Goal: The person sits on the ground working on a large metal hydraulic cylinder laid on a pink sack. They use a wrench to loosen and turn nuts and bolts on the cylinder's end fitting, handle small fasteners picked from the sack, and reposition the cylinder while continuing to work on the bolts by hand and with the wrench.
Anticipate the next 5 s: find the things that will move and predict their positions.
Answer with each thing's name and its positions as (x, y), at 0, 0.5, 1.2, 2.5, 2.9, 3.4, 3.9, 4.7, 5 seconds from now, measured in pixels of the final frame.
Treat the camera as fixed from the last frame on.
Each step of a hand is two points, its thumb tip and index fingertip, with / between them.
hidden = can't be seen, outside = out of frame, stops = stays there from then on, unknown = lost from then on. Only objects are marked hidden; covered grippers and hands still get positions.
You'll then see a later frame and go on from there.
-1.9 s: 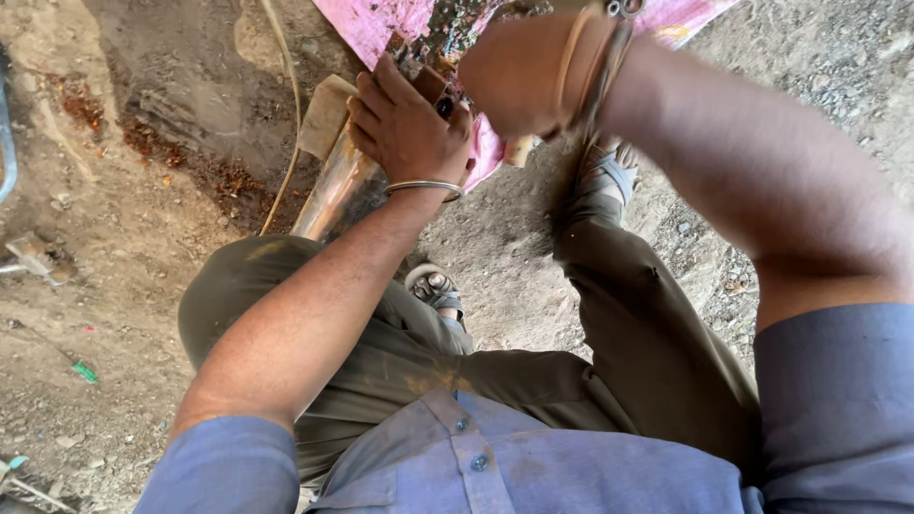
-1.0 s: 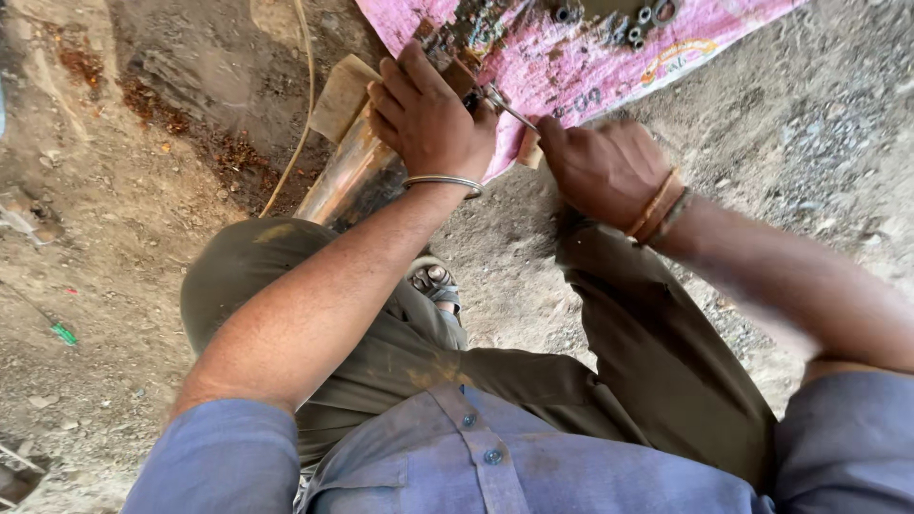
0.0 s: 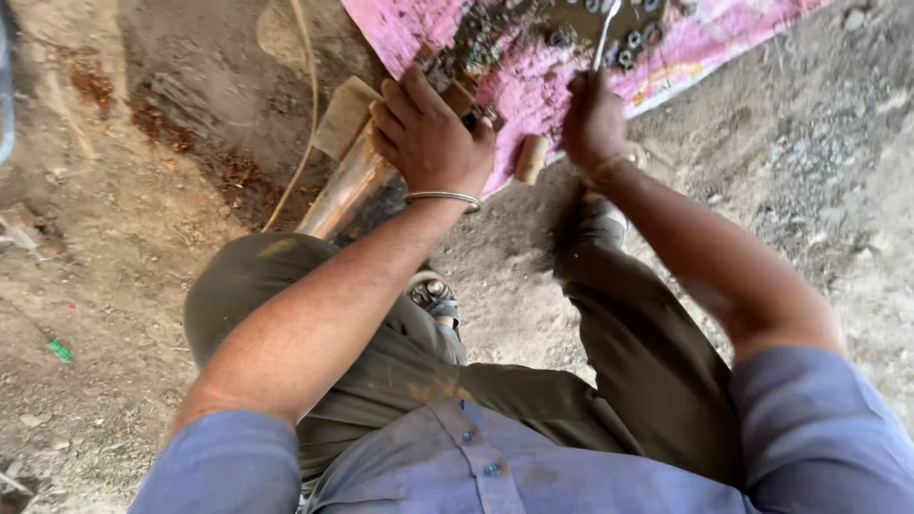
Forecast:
steel combination wrench: (601, 50) (529, 124) (532, 132) (615, 37) (533, 129) (512, 132) (525, 129) (511, 114) (542, 69)
right hand: (571, 68)/(565, 73) (538, 136)/(521, 127) (526, 141)/(515, 120) (592, 55)/(581, 55) (558, 151)/(573, 175) (549, 165)/(560, 146) (530, 135)/(534, 128) (515, 94)/(512, 88) (530, 92)/(532, 65)

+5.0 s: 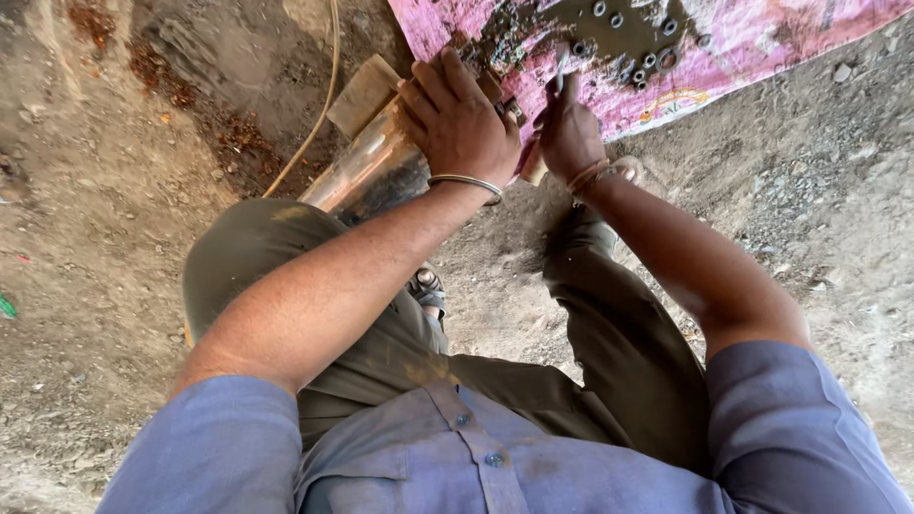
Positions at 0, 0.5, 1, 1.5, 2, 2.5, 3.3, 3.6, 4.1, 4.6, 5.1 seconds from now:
steel combination wrench: (561, 74) (551, 125) (536, 114) (535, 129) (530, 110) (565, 112) (526, 129) (531, 124) (522, 121) (524, 134) (530, 121)
left hand: (497, 111)/(436, 49) (505, 113)/(438, 49) (498, 114)/(438, 49) (517, 124)/(438, 56) (495, 111)/(433, 49) (496, 130)/(494, 87) (498, 115)/(502, 95) (489, 113)/(499, 75) (508, 129)/(493, 88) (504, 130)/(489, 88) (500, 126)/(494, 90)
right hand: (548, 95)/(553, 70) (571, 144)/(567, 150) (553, 124)/(590, 141) (566, 161)/(575, 160) (527, 88)/(525, 78) (573, 128)/(568, 119) (548, 160)/(548, 161) (541, 120)/(542, 118) (537, 123)/(537, 113) (541, 139)/(535, 131) (530, 120)/(545, 141)

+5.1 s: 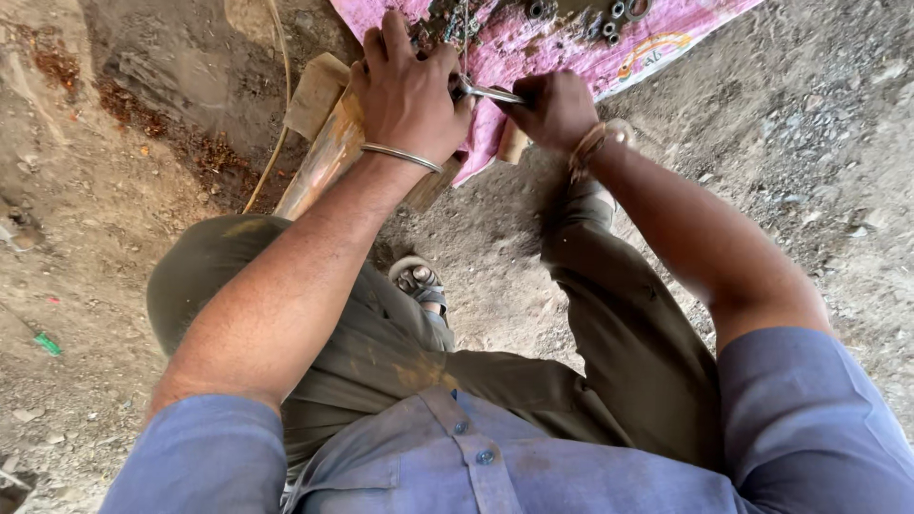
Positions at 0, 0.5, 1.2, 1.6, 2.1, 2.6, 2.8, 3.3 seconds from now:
steel combination wrench: (500, 96) (564, 51) (565, 109) (530, 95) (476, 46) (503, 75) (523, 106) (518, 144)
large metal hydraulic cylinder: (334, 157) (335, 151) (340, 148) (343, 146) (344, 144) (344, 143) (350, 143) (353, 144)
left hand: (462, 105)/(449, 68) (463, 97)/(453, 80) (456, 94)/(454, 85) (467, 95)/(441, 83) (450, 88)/(460, 88) (449, 95)/(450, 88) (442, 99)/(443, 91) (448, 94)/(450, 87)
right hand: (500, 94)/(520, 114) (546, 69)/(542, 108) (522, 101)/(523, 96) (485, 94)/(491, 88) (447, 70)/(468, 65) (458, 71)/(467, 59) (482, 88)/(486, 90) (494, 126)/(486, 116)

